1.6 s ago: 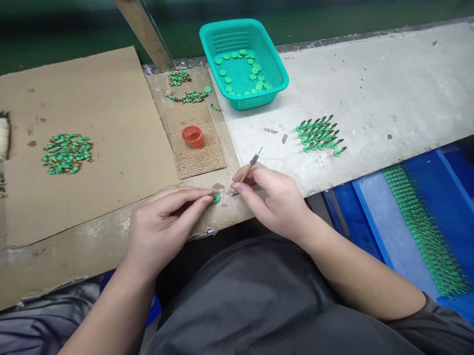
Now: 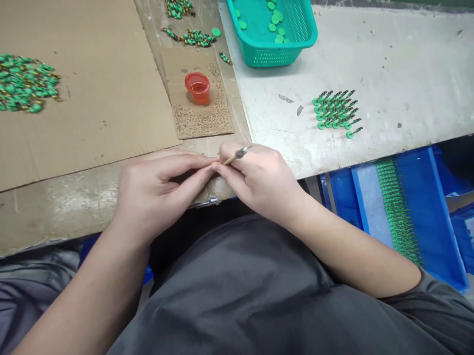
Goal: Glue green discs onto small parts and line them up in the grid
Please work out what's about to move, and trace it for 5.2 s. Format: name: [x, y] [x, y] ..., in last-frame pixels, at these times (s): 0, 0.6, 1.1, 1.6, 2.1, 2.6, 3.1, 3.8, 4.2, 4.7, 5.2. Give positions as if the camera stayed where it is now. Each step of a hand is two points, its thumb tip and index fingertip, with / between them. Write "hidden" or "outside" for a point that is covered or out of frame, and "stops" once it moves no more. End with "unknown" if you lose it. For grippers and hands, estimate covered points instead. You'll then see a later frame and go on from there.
wooden-handled glue needle: [234, 157] [251, 130] [244, 133] [238, 130] [282, 151] [286, 144] [272, 140] [261, 144] [261, 137] [304, 142] [295, 149]
green disc: hidden [219, 166] [221, 169] [216, 170] [207, 171] [227, 165] [228, 165] [228, 167] [227, 167] [227, 164] [252, 161]
small green and gold figurine: hidden [217, 164] [219, 166] [211, 162] [198, 156] [225, 163] [226, 163] [225, 164] [224, 165] [224, 155] [253, 124]
left hand: [212, 166]/[218, 166] [212, 165]/[217, 164] [213, 164]/[219, 165] [215, 163]/[220, 165] [211, 142]/[191, 162] [226, 168]/[229, 166] [224, 165]/[228, 166] [223, 165]/[225, 169] [221, 166]/[226, 165] [224, 148]/[224, 156] [284, 72]/[257, 140]
right hand: [210, 163]/[215, 176] [218, 158]/[225, 170] [213, 159]/[218, 167] [214, 154]/[223, 166] [247, 163]/[249, 175] [249, 159]/[248, 169] [233, 163]/[237, 174] [225, 164]/[231, 175] [229, 159]/[235, 172] [267, 153]/[268, 164] [266, 155]/[263, 167]

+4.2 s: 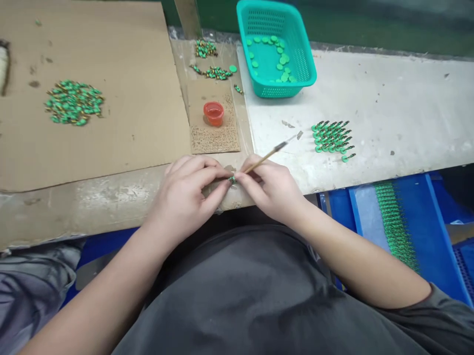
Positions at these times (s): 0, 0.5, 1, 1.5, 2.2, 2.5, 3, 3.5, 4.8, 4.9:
wooden-handled glue needle: [265, 158] [303, 165] [294, 170] [353, 202] [377, 207] [351, 193] [189, 130] hidden [168, 163] [173, 165]
green disc: [233, 180] [235, 177] [265, 177] [332, 161] hidden hidden hidden hidden hidden hidden
small green and gold figurine: [230, 178] [232, 171] [258, 159] [331, 156] hidden hidden hidden hidden hidden hidden
left hand: [227, 180]/[231, 178] [233, 166]/[232, 171] [281, 131]/[261, 167] [339, 153]/[318, 159] [343, 150]/[336, 147] [335, 129]/[314, 134] [224, 120]/[233, 152] unknown
right hand: [235, 175]/[240, 186] [269, 172]/[270, 182] [268, 173]/[265, 184] [331, 199]/[327, 205] [358, 204]/[351, 210] [343, 206]/[339, 216] [268, 100]/[269, 93] [239, 98]/[247, 90] [284, 108]/[272, 111] [266, 118]/[258, 120]

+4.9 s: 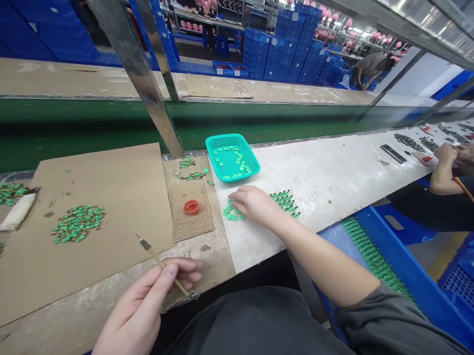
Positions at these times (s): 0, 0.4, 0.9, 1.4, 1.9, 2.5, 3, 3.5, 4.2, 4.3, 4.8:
wooden-handled glue needle: [162, 265] [146, 273] [142, 277] [146, 275] [145, 278] [227, 303] [256, 218] [230, 197] [199, 186] stops
handful of green discs: [233, 211] [230, 213] [234, 208] [237, 206] [230, 222] [229, 216] stops
green disc: hidden hidden [226, 230] [227, 230] [227, 230] [227, 230] [202, 250] [202, 253] stops
left hand: [172, 265]/[187, 269] [157, 273]/[176, 276] [149, 277]/[172, 280] [157, 276]/[177, 280] [158, 274]/[178, 280] [225, 282]/[226, 321] [202, 250]/[195, 260] [193, 264]/[196, 262] [191, 276]/[201, 262] stops
right hand: [235, 200]/[230, 202] [229, 209]/[227, 210] [233, 225]/[226, 224] [235, 223]/[233, 228] [223, 219]/[221, 225] [220, 266]/[199, 263] [232, 223]/[239, 229] [204, 202]/[218, 211] [178, 201]/[197, 211] stops

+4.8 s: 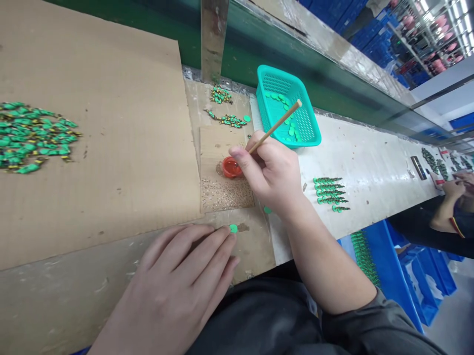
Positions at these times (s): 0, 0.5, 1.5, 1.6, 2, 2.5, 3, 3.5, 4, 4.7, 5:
wooden-handled glue needle: [268, 134] [320, 233] [294, 240] [294, 239] [327, 176] [275, 135] [319, 199] [291, 228] [289, 226] [288, 263] [284, 278]
left hand: [228, 261]/[236, 245] [231, 261]/[239, 242] [230, 262]/[245, 244] [230, 261]/[245, 244] [231, 259]/[241, 242] [228, 260]/[238, 245] [230, 260]/[243, 242] [233, 261]/[246, 242] [232, 260]/[244, 242] [233, 256]/[245, 239] [229, 252]/[242, 243]
right hand: [230, 147]/[249, 172] [264, 215]/[266, 233] [241, 232]/[251, 248] [241, 233]/[252, 247] [265, 180]/[267, 195] [235, 148]/[241, 167] [262, 197]/[265, 213] [249, 229]/[254, 242] [247, 226]/[253, 241] [261, 241]/[249, 245] [255, 255]/[247, 264]

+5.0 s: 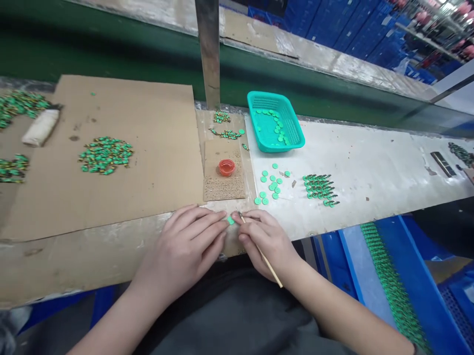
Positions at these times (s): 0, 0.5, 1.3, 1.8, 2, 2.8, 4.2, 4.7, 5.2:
wooden-handled glue needle: [261, 250] [277, 254] [274, 257] [274, 245] [296, 260] [283, 203] [264, 203] [254, 207] [240, 213]
small green and gold figurine: hidden hidden hidden [218, 225] [241, 247] [228, 218] [233, 222] stops
left hand: [220, 231]/[231, 225] [26, 169]/[19, 170] [19, 134]/outside [224, 213]/[193, 238] [251, 251]/[236, 249] [224, 216]/[226, 219] [231, 219]/[231, 223] [232, 219]/[230, 224] [227, 221]/[229, 224]
right hand: [238, 232]/[232, 238] [255, 239]/[246, 243] [252, 244]/[244, 251] [231, 228]/[228, 234] [242, 251]/[245, 271] [274, 211]/[277, 205] [231, 218]/[232, 223] [226, 220]/[228, 224] [229, 218]/[229, 226]

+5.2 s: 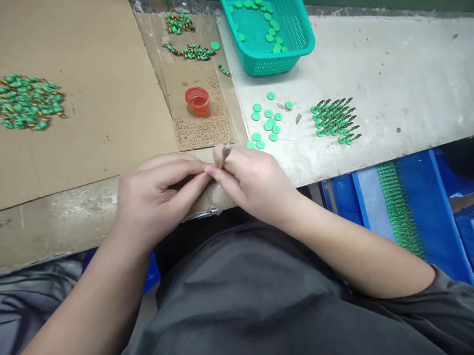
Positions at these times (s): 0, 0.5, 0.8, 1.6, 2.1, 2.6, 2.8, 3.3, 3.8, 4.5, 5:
wooden-handled glue needle: [224, 159] [244, 134] [241, 135] [294, 166] [290, 172] [292, 154] [292, 150] [265, 159] [246, 173] [341, 187] [409, 187]
green disc: [219, 171] [219, 170] [220, 173] [211, 194] [231, 200] [230, 171] [229, 171] [231, 173] [232, 171] [234, 167] [320, 138]
small green and gold figurine: [218, 169] [217, 168] [218, 170] [197, 180] [223, 181] [231, 166] [230, 170] [230, 171] [234, 169] [240, 165] [336, 132]
left hand: [210, 171]/[215, 175] [213, 169]/[218, 173] [213, 170]/[218, 172] [205, 167]/[200, 178] [235, 159]/[224, 180] [228, 174]/[232, 173] [230, 176]/[234, 166] [229, 172]/[232, 175] [228, 173]/[231, 179] [248, 172]/[244, 171] [339, 130]/[327, 135]
right hand: [207, 164]/[213, 176] [208, 163]/[219, 169] [208, 162]/[219, 172] [257, 176]/[259, 188] [259, 179]/[258, 190] [261, 169]/[264, 181] [257, 163]/[261, 178] [236, 169]/[240, 180] [229, 174]/[237, 186] [315, 186]/[309, 197] [385, 178]/[376, 187]

